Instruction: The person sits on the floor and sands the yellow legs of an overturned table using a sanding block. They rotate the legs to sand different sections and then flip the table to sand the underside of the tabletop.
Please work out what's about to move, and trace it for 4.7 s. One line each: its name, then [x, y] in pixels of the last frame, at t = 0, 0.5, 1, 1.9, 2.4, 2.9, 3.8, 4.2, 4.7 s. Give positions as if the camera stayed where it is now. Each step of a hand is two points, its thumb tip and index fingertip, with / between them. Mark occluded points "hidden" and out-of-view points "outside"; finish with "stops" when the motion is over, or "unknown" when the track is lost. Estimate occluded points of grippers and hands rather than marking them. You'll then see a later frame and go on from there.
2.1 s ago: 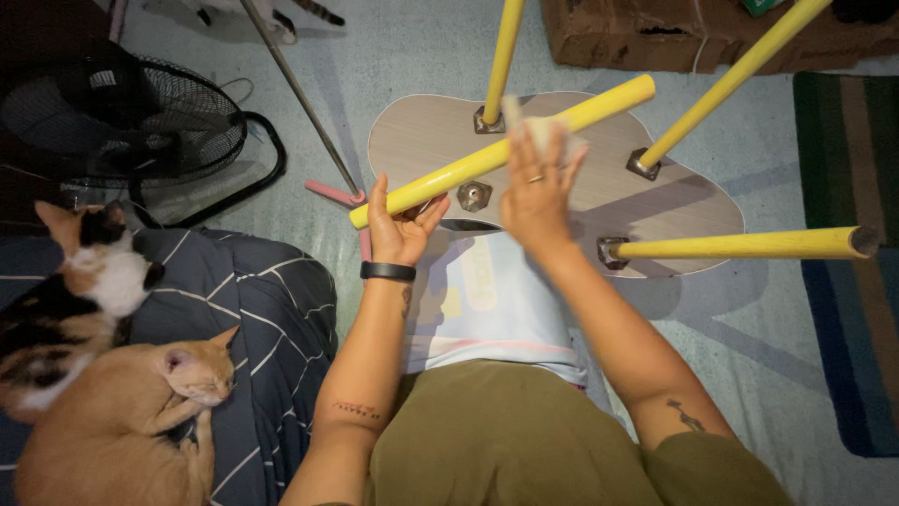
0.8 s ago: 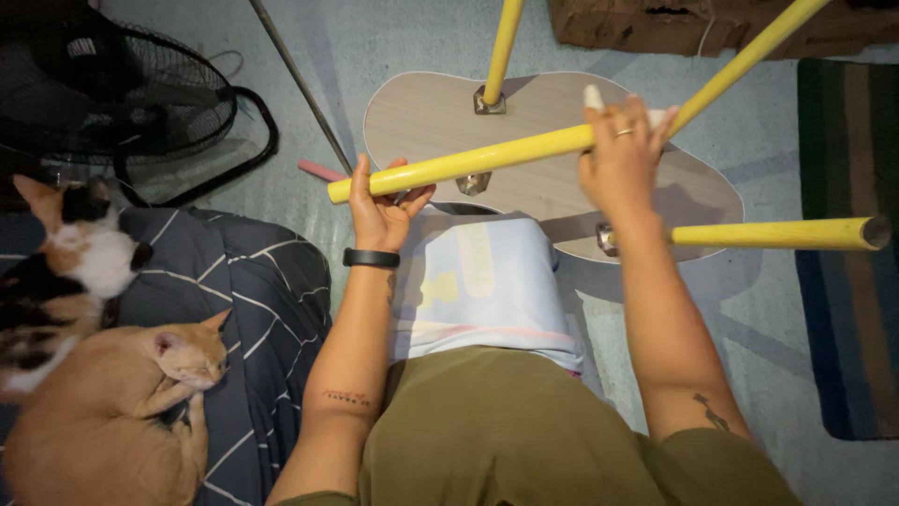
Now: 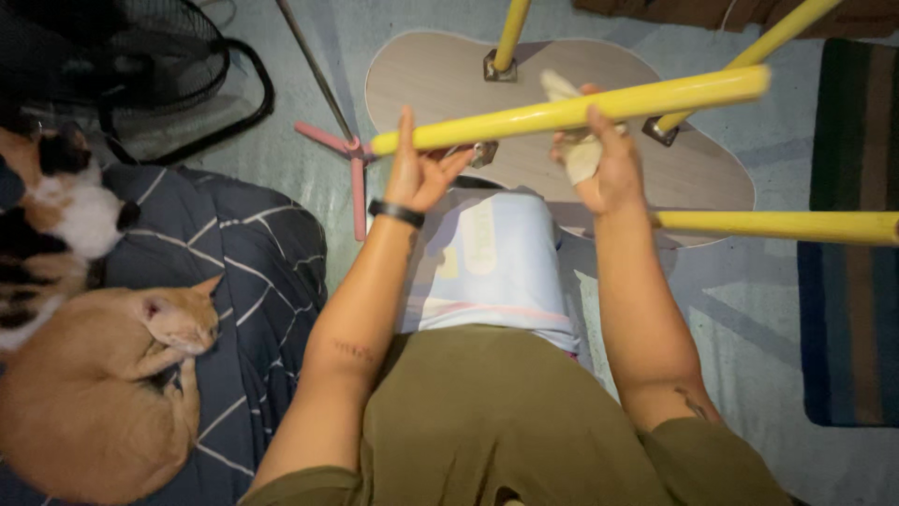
detachable yellow table leg: [562, 115] [593, 89] [571, 93] [574, 67] [543, 93] [528, 107] [513, 107] [512, 102] [468, 87]
small off-white sanding sheet: [576, 134] [575, 83] [554, 83] [590, 85] [537, 115] [538, 116] [540, 117] [548, 140] [644, 233]
left hand: [402, 110]/[454, 124] [408, 126]/[416, 127] [455, 120]/[461, 126] [522, 129]/[519, 93] [509, 134]/[515, 107] [512, 141]/[511, 112] [498, 132]/[498, 106] [509, 129]/[505, 105] [469, 126]/[485, 102]
right hand: [594, 109]/[585, 90] [560, 103]/[579, 80] [533, 108]/[557, 81] [548, 87]/[562, 59] [511, 125]/[520, 87] [496, 143]/[525, 109] [497, 139]/[527, 98] [515, 158]/[539, 108] [654, 204]/[668, 198]

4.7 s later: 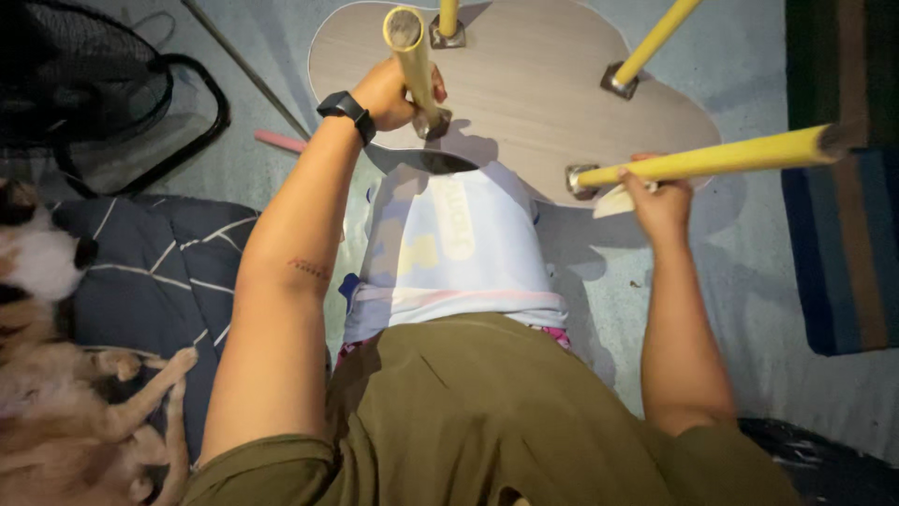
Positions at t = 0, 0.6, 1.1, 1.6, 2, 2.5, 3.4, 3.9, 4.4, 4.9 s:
detachable yellow table leg: [417, 73] [386, 53] [398, 73] [390, 55] [378, 40] [377, 39] [393, 40] [402, 44] [417, 44] outside
small off-white sanding sheet: [618, 201] [570, 229] hidden hidden hidden hidden [441, 57] [428, 71] hidden hidden
left hand: [425, 113]/[436, 86] [415, 90]/[411, 59] [410, 103]/[419, 80] [401, 78]/[400, 56] [409, 67]/[391, 18] [398, 71]/[395, 45] [413, 78]/[417, 62] [423, 64]/[405, 42] [429, 59]/[423, 18] [432, 2]/outside
right hand: [624, 171]/[639, 162] [566, 197]/[591, 195] [420, 106]/[410, 84] [398, 70]/[408, 61] [400, 80]/[394, 58] [400, 80]/[396, 62] [442, 69]/[432, 39] [412, 89]/[407, 61] [419, 73]/[413, 48] [434, 63]/[426, 18]

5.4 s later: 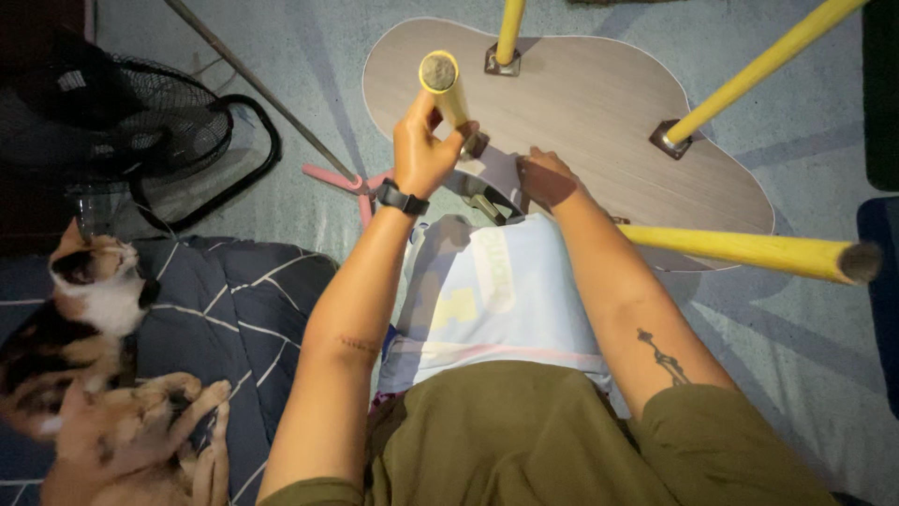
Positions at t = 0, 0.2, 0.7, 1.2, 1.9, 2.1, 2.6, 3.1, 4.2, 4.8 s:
detachable yellow table leg: [452, 103] [452, 101] [468, 100] [457, 95] [445, 97] [469, 107] [463, 104] [466, 95] [463, 88] [476, 98]
small off-white sanding sheet: hidden hidden hidden hidden hidden hidden [489, 133] hidden hidden [580, 106]
left hand: [471, 122]/[454, 82] [468, 129]/[471, 99] [494, 112]/[483, 90] [497, 116]/[476, 103] [477, 121]/[441, 96] [475, 141]/[479, 94] [478, 135]/[465, 102] [479, 128]/[472, 96] [494, 117]/[478, 81] [513, 108]/[501, 107]
right hand: [522, 173]/[515, 166] [523, 178]/[517, 165] [530, 198]/[519, 162] [532, 186]/[517, 160] [530, 184]/[512, 163] [537, 165]/[530, 141] [469, 151]/[458, 130] [466, 131]/[455, 106] [481, 147]/[470, 133] [588, 112]/[577, 89]

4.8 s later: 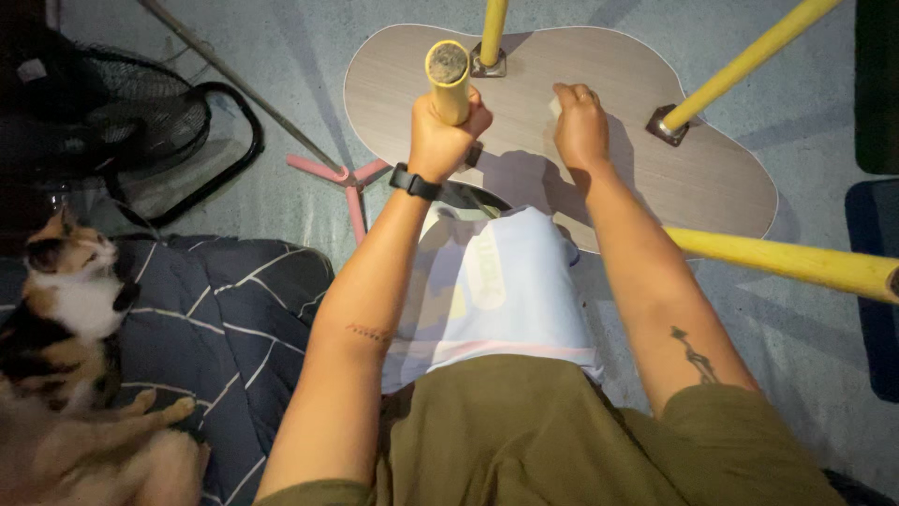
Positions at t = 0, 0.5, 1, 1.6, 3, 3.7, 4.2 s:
detachable yellow table leg: [451, 101] [456, 103] [460, 132] [459, 122] outside hidden hidden
small off-white sanding sheet: [558, 107] [592, 123] [622, 138] [532, 155] [693, 63] outside outside
cloud-shaped table with yellow legs: [560, 135] [560, 135] [560, 135] [560, 135] [650, 22] [839, 134] [812, 166]
left hand: [488, 111]/[477, 111] [495, 110]/[481, 117] [499, 138]/[488, 145] [489, 145]/[478, 134] [602, 150]/[586, 125] [662, 178]/[624, 172] [680, 174]/[668, 174]
right hand: [566, 113]/[554, 90] [510, 224]/[529, 215] [568, 145]/[612, 130] [511, 205]/[519, 166] [689, 68]/[689, 39] outside outside

